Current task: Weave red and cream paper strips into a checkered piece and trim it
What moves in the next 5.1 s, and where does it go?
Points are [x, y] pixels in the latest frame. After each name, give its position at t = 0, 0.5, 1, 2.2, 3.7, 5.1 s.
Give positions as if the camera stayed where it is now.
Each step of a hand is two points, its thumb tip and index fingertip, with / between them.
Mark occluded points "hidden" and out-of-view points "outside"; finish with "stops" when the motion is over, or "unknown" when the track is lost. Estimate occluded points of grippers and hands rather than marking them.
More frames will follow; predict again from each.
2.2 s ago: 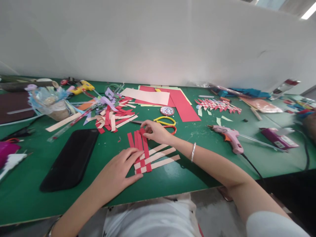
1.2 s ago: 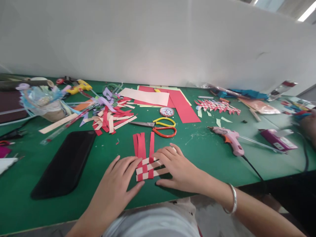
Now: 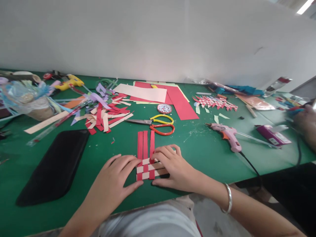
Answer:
red and cream woven paper piece: [149, 164] [149, 162] [149, 162] [151, 158] stops
left hand: [140, 178]/[141, 163] [139, 175]/[142, 163] [143, 171]/[146, 159] [144, 170]/[140, 156] [145, 169]/[144, 166] [144, 173]/[143, 174]
right hand: [153, 184]/[152, 163] [153, 177]/[151, 162] [152, 179]/[150, 162] [152, 177]/[152, 158] [155, 171]/[154, 164] [155, 173]/[155, 163]

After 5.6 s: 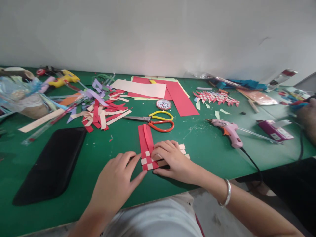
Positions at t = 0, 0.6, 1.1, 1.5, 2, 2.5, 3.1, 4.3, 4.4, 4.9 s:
left hand: [144, 168]/[140, 158] [140, 171]/[140, 162] [144, 175]/[144, 165] [141, 174]/[142, 169] [141, 173]/[143, 172] [142, 167]/[141, 164] [142, 166]/[141, 167] [142, 164]/[142, 158] [143, 165]/[143, 158] [152, 183]/[152, 158]

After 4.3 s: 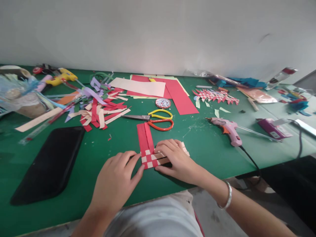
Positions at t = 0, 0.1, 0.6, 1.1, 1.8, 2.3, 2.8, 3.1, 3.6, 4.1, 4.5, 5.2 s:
red and cream woven paper piece: [150, 154] [150, 154] [150, 154] [146, 156] [146, 156] [146, 157] [147, 157] [146, 157] [147, 155] [146, 153] [146, 152] [147, 147]
scissors with yellow and orange handles: [150, 118] [150, 118] [150, 118] [150, 118] [150, 118] [150, 118] [150, 118] [150, 118] [148, 117] [148, 111] [152, 83] [153, 79]
left hand: [141, 163]/[140, 157] [141, 164]/[141, 157] [150, 182]/[151, 157] [146, 189]/[144, 159] [149, 193]/[148, 162] [150, 201]/[150, 164] [149, 203]/[149, 164] [148, 201]/[150, 164] [142, 187]/[146, 154] [153, 168]/[155, 145] [150, 166]/[156, 144] [146, 162]/[152, 140]
right hand: [156, 167]/[155, 155] [156, 166]/[155, 154] [155, 167]/[154, 157] [155, 169]/[151, 156] [152, 158]/[146, 156] [154, 163]/[149, 156] [152, 172]/[149, 156] [150, 172]/[148, 155] [159, 123]/[158, 119] [162, 114]/[157, 110] [159, 86]/[160, 82] [154, 87]/[151, 85]

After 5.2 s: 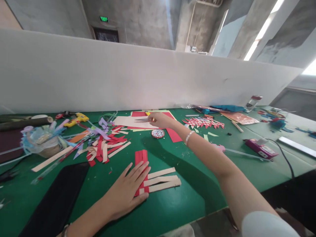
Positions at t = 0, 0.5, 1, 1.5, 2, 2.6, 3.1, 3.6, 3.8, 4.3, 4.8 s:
red and cream woven paper piece: [146, 178] [148, 170] stops
pink hot glue gun: [219, 149] [219, 149] [219, 149] [219, 149] [219, 149] [218, 152] [220, 149] [205, 142] [174, 156] [166, 158] [169, 157]
left hand: [146, 196]/[151, 171] [151, 182]/[151, 164] [146, 194]/[150, 180] [148, 178]/[150, 176] [148, 171]/[147, 169] [142, 168]/[147, 166] [141, 169]/[147, 169] [140, 169]/[146, 168] [139, 168]/[145, 165] [138, 166]/[143, 162] [138, 166]/[143, 163]
right hand: [151, 124]/[148, 123] [158, 180]/[152, 166] [157, 179]/[152, 171] [159, 173]/[158, 171] [152, 168]/[154, 172] [223, 157]/[229, 160] [221, 153]/[226, 153] [198, 153]/[208, 151] [175, 166]/[180, 159] [173, 165]/[174, 163] [178, 163]/[177, 161]

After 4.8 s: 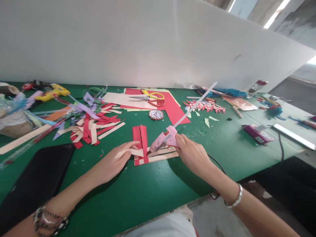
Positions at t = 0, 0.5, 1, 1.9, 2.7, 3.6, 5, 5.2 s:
pink hot glue gun: [167, 139] [173, 137] [180, 136] [191, 136] [189, 136] [194, 135] [218, 138] [218, 138]
left hand: [133, 148]/[139, 145] [133, 148]/[140, 145] [134, 148]/[139, 144] [134, 148]/[140, 147] [134, 148]/[141, 148] [134, 148]/[140, 145] [139, 159]/[145, 157] [138, 159]/[147, 157]
right hand: [177, 145]/[176, 143] [184, 144]/[182, 142] [189, 144]/[189, 143] [198, 146]/[199, 142] [199, 144]/[197, 142] [203, 144]/[201, 140] [170, 147]/[159, 146] [158, 159]/[148, 157]

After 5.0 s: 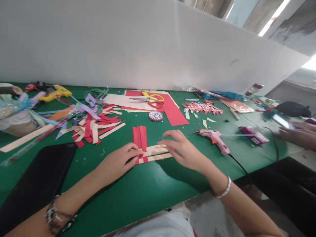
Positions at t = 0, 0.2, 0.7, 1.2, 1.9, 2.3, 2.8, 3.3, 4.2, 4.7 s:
left hand: [139, 158]/[145, 156] [138, 158]/[147, 156] [138, 158]/[146, 157] [138, 158]/[145, 157] [139, 157]/[143, 154] [138, 155]/[137, 156] [135, 146]/[129, 150] [137, 150]/[136, 150] [138, 158]/[135, 140] [138, 155]/[137, 140]
right hand: [169, 146]/[159, 145] [158, 157]/[148, 156] [157, 163]/[152, 155] [167, 158]/[161, 152] [175, 153]/[171, 148] [164, 159]/[159, 156] [164, 137]/[164, 140] [161, 142]/[160, 146] [158, 148]/[152, 145] [158, 147]/[153, 143]

